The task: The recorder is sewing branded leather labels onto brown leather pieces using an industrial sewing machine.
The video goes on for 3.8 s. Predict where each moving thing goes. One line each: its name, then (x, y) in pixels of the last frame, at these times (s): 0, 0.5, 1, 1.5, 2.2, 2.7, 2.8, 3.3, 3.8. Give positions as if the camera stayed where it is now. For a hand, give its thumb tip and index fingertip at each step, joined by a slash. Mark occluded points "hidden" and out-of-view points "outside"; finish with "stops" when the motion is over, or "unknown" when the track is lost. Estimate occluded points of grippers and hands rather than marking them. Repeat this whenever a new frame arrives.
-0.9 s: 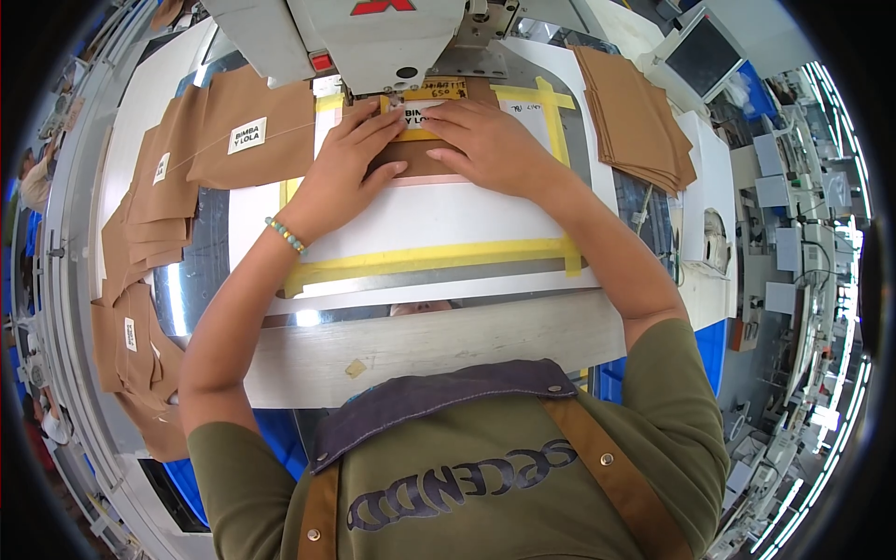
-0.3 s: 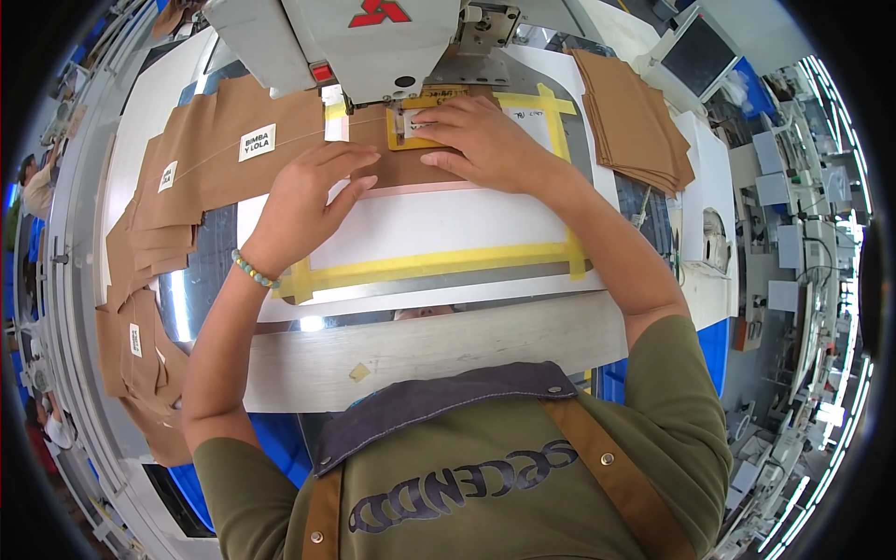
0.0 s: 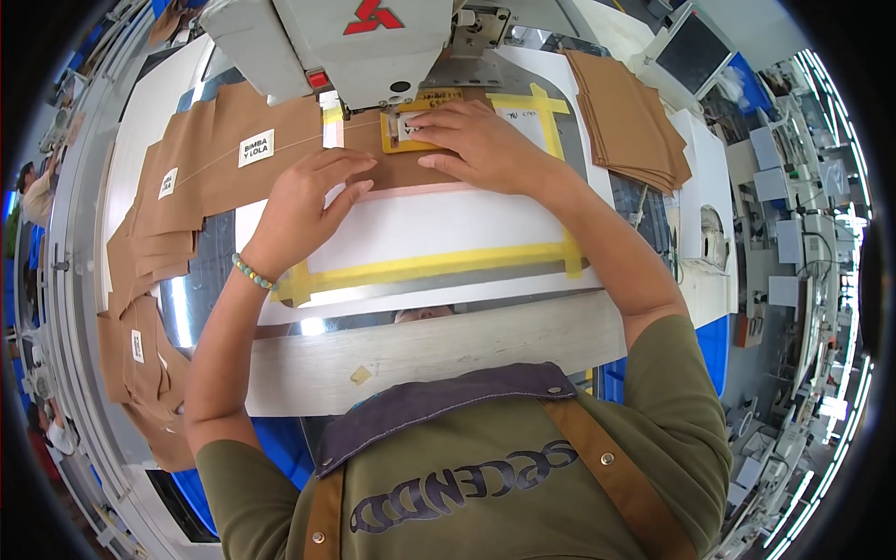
brown leather piece: (402, 160) (397, 139) (419, 135) (408, 154) (403, 160) (401, 144) (396, 137) (387, 141) (413, 151)
white BIMBA Y LOLA label: (414, 126) (411, 109) (419, 107) (385, 127) (383, 130) (381, 114) (378, 110) (378, 117) (416, 124)
left hand: (359, 186)/(368, 165) (322, 180)/(357, 159) (350, 171)/(369, 137) (383, 169)/(396, 135) (381, 168)/(393, 138) (375, 158)/(384, 124) (366, 158)/(374, 122) (324, 171)/(327, 127) (351, 164)/(356, 148)
right hand: (423, 164)/(414, 135) (420, 144)/(414, 115) (534, 89)/(523, 78) (532, 95)/(523, 85) (527, 99)/(521, 94) (524, 103)/(518, 95) (517, 106)/(509, 99) (455, 154)/(462, 140) (472, 176)/(474, 154)

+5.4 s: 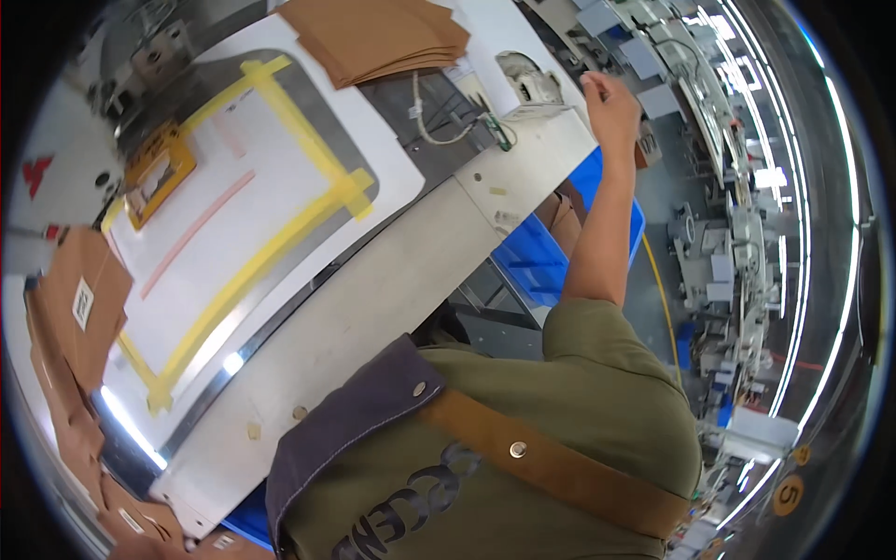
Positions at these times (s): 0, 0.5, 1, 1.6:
bunch of white brand labels: (533, 87) (529, 86) (536, 84) (224, 188)
left hand: (77, 381)/(68, 342) (174, 295)/(172, 263) (171, 289)/(176, 268) (175, 283)/(160, 243)
right hand: (586, 78)/(586, 76) (524, 96)/(536, 97) (535, 89)/(550, 78) (279, 184)/(258, 170)

